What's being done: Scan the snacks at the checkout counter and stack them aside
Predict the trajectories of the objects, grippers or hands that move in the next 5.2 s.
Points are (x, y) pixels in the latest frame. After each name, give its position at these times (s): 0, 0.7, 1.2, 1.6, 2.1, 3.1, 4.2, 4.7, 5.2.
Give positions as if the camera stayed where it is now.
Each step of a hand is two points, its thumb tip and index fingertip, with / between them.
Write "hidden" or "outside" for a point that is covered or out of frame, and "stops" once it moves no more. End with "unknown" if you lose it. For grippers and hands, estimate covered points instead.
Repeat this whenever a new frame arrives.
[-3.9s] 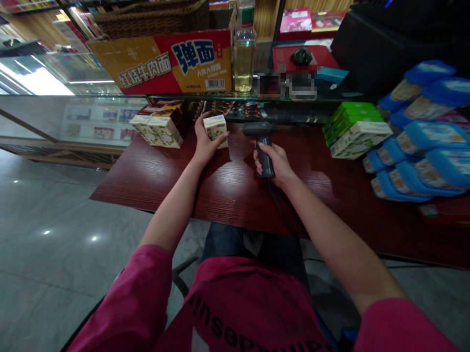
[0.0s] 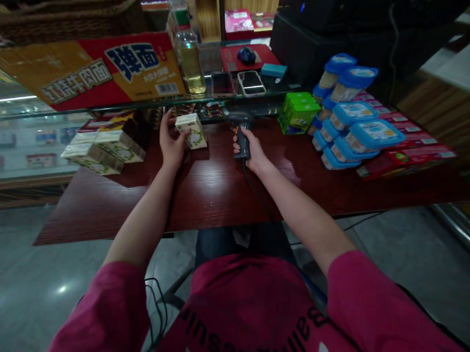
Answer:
handheld barcode scanner: (242, 132) (241, 136) (242, 137) (226, 145) (223, 147) (227, 145) (225, 151) (223, 152) (256, 141)
white snack carton: (192, 131) (202, 133) (205, 138) (186, 127) (188, 129) (178, 139) (120, 160) (116, 156) (114, 158)
left hand: (191, 128)/(176, 109) (202, 142)/(192, 133) (208, 145)/(205, 132) (181, 122)/(184, 130) (183, 124)/(188, 129) (163, 132)/(163, 133) (134, 172)/(91, 161) (133, 165)/(81, 157) unknown
right hand: (239, 121)/(237, 131) (237, 128)/(235, 136) (237, 131)/(236, 137) (221, 149)/(221, 147) (216, 151)/(218, 150) (218, 147)/(221, 147) (218, 154)/(219, 152) (217, 154)/(217, 152) (251, 140)/(249, 141)

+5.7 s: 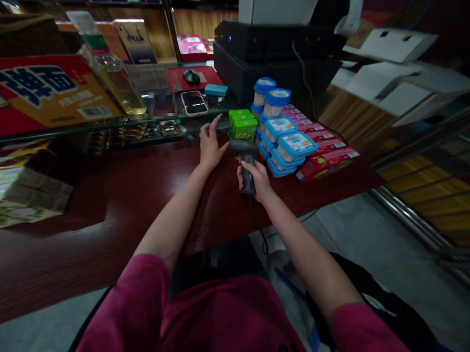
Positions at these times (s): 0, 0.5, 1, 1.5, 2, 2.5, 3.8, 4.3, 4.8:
handheld barcode scanner: (246, 162) (258, 155) (196, 161) (170, 167) (172, 169) (171, 172) (94, 211) stops
green snack box: (245, 129) (238, 136) (141, 159) (128, 157) (133, 157) (123, 172) outside outside outside
left hand: (232, 143)/(221, 119) (229, 143)/(234, 131) (129, 156)/(123, 143) (113, 154)/(115, 147) (115, 155)/(114, 147) (106, 170)/(99, 157) (42, 242)/outside unknown
right hand: (240, 161)/(240, 161) (254, 154)/(248, 152) (190, 159)/(189, 161) (164, 168)/(165, 171) (162, 168)/(165, 173) (163, 170)/(167, 175) (74, 217)/(86, 217) (71, 220)/(83, 218) (70, 221)/(84, 218)

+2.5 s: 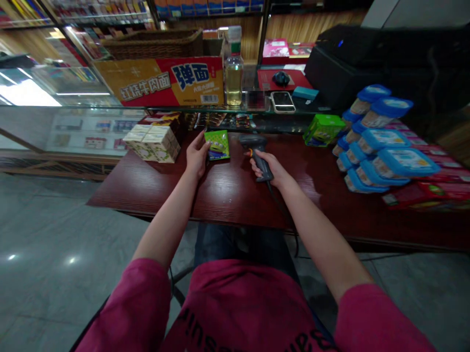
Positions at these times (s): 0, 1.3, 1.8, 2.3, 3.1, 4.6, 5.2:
handheld barcode scanner: (257, 154) (203, 165) (202, 166) (203, 165) (340, 169) (251, 154) (248, 158)
green snack box: (217, 145) (140, 168) (137, 161) (135, 154) stops
green snack box: (325, 132) (325, 132) (325, 132) (325, 132) (325, 132) (221, 133) (220, 133)
left hand: (212, 140)/(206, 130) (164, 176)/(112, 163) unknown
right hand: (253, 150)/(251, 155) (196, 164)/(196, 167) (195, 165)/(195, 168) (196, 165)/(195, 168) (334, 166)/(327, 165) (244, 155)/(243, 156) (241, 158)/(242, 160)

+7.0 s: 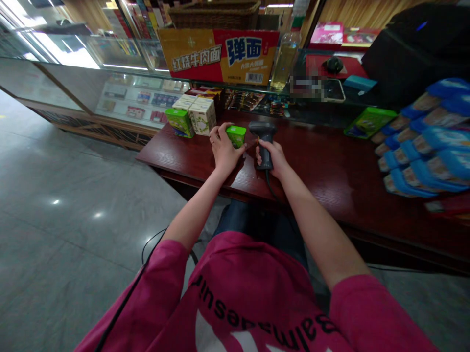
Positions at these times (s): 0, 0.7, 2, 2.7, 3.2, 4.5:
handheld barcode scanner: (264, 141) (262, 142) (370, 144) (376, 143) (278, 140) (238, 137)
green snack box: (236, 136) (198, 123) stops
green snack box: (370, 122) (370, 122) (370, 122) (326, 124) (248, 115) (199, 145)
left hand: (248, 145)/(231, 122) (209, 134)/(198, 113) (338, 137)/(340, 124) (322, 126)/(317, 124) (243, 114)/(244, 118) (195, 146)/(190, 141)
right hand: (256, 138)/(261, 142) (256, 141)/(258, 143) (369, 138)/(361, 145) (381, 135)/(363, 140) (281, 132)/(269, 139) (238, 126)/(232, 136)

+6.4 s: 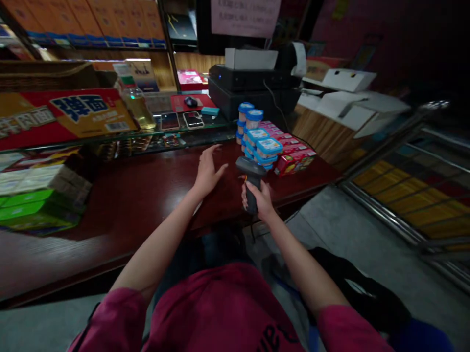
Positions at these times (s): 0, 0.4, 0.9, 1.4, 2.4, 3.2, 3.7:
handheld barcode scanner: (252, 180) (300, 189) (229, 170) (173, 165) (169, 169) stops
blue-lidded snack tub: (269, 149) (270, 146) (180, 148) (120, 162) (131, 166) (118, 174) (111, 166)
left hand: (225, 165)/(219, 146) (269, 153)/(276, 147) (176, 149)/(173, 145) (109, 163)/(127, 156) (111, 162)/(133, 161) (125, 181)/(127, 174) (123, 175)/(118, 164)
right hand: (245, 182)/(246, 181) (295, 187)/(291, 184) (225, 169)/(222, 169) (167, 161)/(165, 167) (164, 166)/(163, 174) stops

